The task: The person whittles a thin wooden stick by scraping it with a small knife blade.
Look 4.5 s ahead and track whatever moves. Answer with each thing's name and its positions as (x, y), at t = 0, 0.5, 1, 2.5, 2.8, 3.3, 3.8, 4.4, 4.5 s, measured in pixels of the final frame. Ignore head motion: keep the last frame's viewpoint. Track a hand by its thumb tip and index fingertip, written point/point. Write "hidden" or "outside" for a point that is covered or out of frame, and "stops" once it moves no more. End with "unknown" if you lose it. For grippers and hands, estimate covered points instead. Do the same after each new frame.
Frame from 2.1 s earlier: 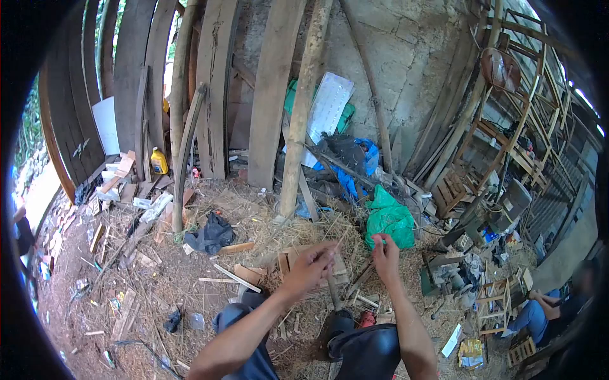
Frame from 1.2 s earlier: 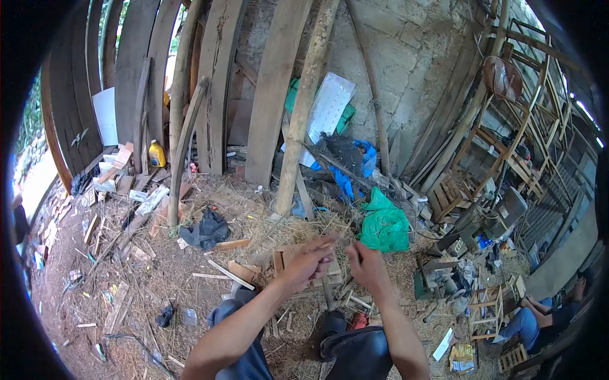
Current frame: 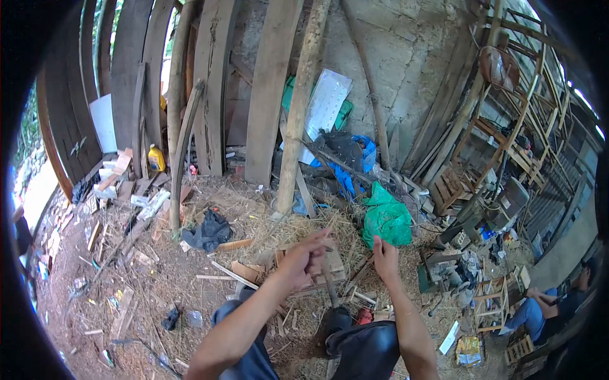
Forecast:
small knife with dark handle: (380, 242) (372, 236) (366, 233) (343, 246) (343, 242) (376, 250) (365, 234) (363, 233) (376, 239)
thin wooden stick: (329, 230) (350, 240) (350, 246) (336, 246) (338, 244) (329, 243) (335, 242) stops
left hand: (323, 241)/(328, 230) (335, 252)/(346, 245) (341, 254)/(345, 260) (332, 246)/(334, 251) (334, 242)/(334, 248) (322, 244)/(324, 250) (328, 245)/(331, 251) stops
right hand: (376, 238)/(376, 243) (374, 235)/(374, 239) (369, 235)/(372, 242) (343, 246)/(346, 250) (343, 243)/(350, 246) (377, 246)/(382, 255) (368, 237)/(372, 247) (361, 236)/(364, 242) (373, 237)/(374, 244)

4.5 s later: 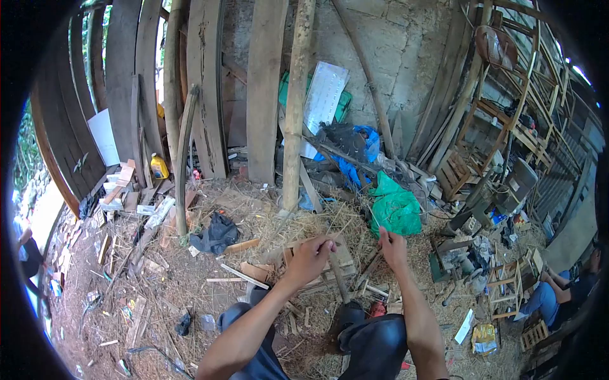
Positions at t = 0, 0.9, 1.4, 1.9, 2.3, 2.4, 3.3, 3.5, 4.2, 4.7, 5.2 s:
small knife with dark handle: (383, 231) (350, 239) (357, 238) (371, 231) (346, 236) (364, 219) (360, 236) (372, 224) (361, 223) (359, 226) (349, 231)
right hand: (379, 229)/(381, 236) (353, 240)/(357, 241) (354, 239)/(358, 241) (365, 231)/(368, 236) (349, 238)/(356, 240) (364, 228)/(370, 232) (362, 233)/(366, 239) (373, 227)/(377, 235) (366, 225)/(363, 236) (370, 227)/(366, 237) (355, 235)/(353, 244)

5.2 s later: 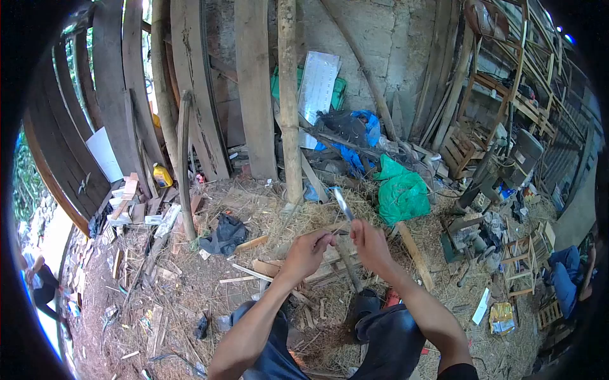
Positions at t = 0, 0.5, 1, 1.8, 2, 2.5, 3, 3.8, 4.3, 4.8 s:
small knife with dark handle: (351, 219) (373, 208) (363, 213) (351, 224) (349, 221) (354, 216) (353, 216) (368, 210) (365, 208) (358, 212)
left hand: (330, 237)/(329, 243) (333, 230)/(335, 231) (340, 237)/(341, 235) (327, 239)/(329, 240) (329, 235)/(331, 235) (332, 233)/(332, 234) (335, 235)/(335, 235) (330, 234)/(332, 231) stops
right hand: (357, 223)/(356, 232) (371, 209)/(362, 218) (365, 216)/(357, 227) (349, 230)/(345, 241) (350, 225)/(345, 236) (354, 221)/(350, 235) (356, 220)/(347, 227) (357, 220)/(353, 228) (364, 213)/(358, 223) (351, 223)/(349, 233)

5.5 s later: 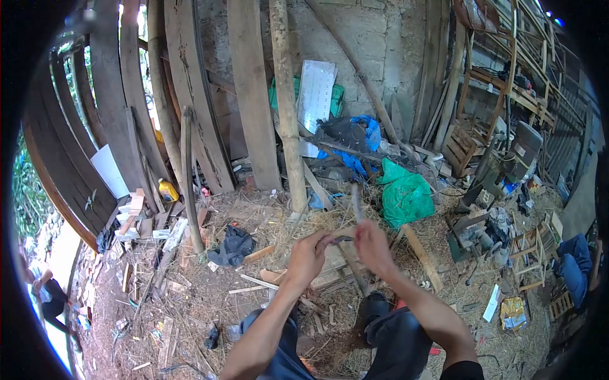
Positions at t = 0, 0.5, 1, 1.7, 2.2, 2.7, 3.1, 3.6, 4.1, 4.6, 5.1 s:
small knife with dark handle: (360, 220) (352, 224) (352, 227) (377, 209) (372, 217) (380, 216) (370, 232) (368, 228) (370, 236) (371, 239) (409, 223)
thin wooden stick: (339, 234) (336, 235) (339, 238) (336, 234) (351, 231) (358, 231) (350, 231) (348, 229) (355, 234) (351, 240) (353, 249)
left hand: (328, 239)/(331, 235) (329, 240)/(330, 237) (327, 244)/(330, 245) (326, 243)/(331, 240) (339, 245)/(342, 242) (346, 255)/(349, 256) (343, 239)/(346, 236) (340, 240)/(343, 236) (350, 243)/(350, 240) (342, 239)/(348, 242) (345, 252)/(350, 257)
right hand: (359, 225)/(355, 236) (352, 228)/(350, 241) (355, 230)/(356, 242) (371, 216)/(366, 219) (363, 222)/(361, 225) (370, 216)/(367, 218) (366, 217)/(359, 219) (371, 219)/(362, 213) (364, 221)/(361, 227) (366, 224)/(358, 217) (403, 199)/(399, 201)

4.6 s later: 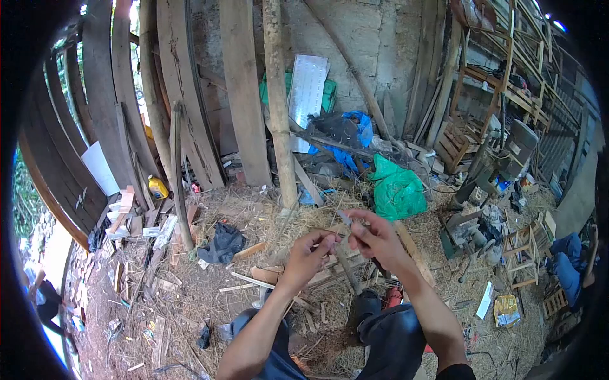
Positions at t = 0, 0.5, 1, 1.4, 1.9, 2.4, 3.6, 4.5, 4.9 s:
small knife with dark handle: (363, 237) (402, 220) (340, 245) (358, 228) (343, 246) (373, 225) (359, 236) (356, 245) (347, 251)
thin wooden stick: (343, 238) (344, 248) (302, 216) (320, 231) (346, 216) (361, 223) (356, 226) (364, 218) (359, 212)
left hand: (333, 238)/(339, 241) (336, 252)/(341, 257) (304, 218)/(304, 218) (305, 233)/(306, 232) (330, 243)/(334, 244) (330, 257)/(333, 258) (334, 254)/(336, 252) (331, 254)/(330, 252) (331, 250)/(329, 247)
right hand: (358, 222)/(349, 215) (396, 196)/(392, 198) (338, 239)/(333, 232) (355, 228)/(354, 224) (338, 238)/(330, 236) (367, 217)/(362, 224) (355, 226)/(355, 235) (348, 234)/(347, 242) (343, 235)/(340, 244)

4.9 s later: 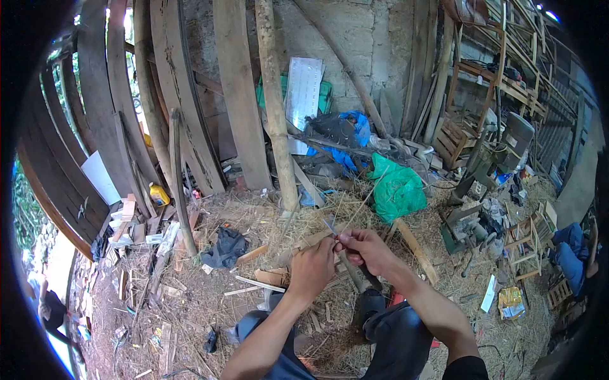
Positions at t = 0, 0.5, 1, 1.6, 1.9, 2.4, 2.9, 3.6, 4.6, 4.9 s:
small knife with dark handle: (348, 249) (381, 224) (366, 233) (374, 233) (351, 246) (370, 231) (402, 229) (379, 209) (370, 206) (343, 243)
thin wooden stick: (358, 211) (369, 221) (365, 215) (369, 219) (356, 222) (362, 219) (340, 214) (354, 218) (343, 204) (349, 203)
left hand: (332, 249)/(331, 246) (332, 259)/(331, 257) (335, 250)/(335, 250) (339, 254)/(340, 257) (333, 252)/(333, 255) (333, 254)/(334, 258) (313, 254)/(316, 258) (334, 258)/(335, 259) (326, 243)/(330, 232) (328, 243)/(332, 244)
right hand: (343, 234)/(341, 243) (376, 214)/(376, 221) (358, 225)/(355, 228) (365, 222)/(368, 230) (345, 240)/(344, 247) (364, 221)/(363, 229) (397, 217)/(395, 221) (369, 196)/(367, 200) (371, 196)/(362, 198) (339, 237)/(333, 236)

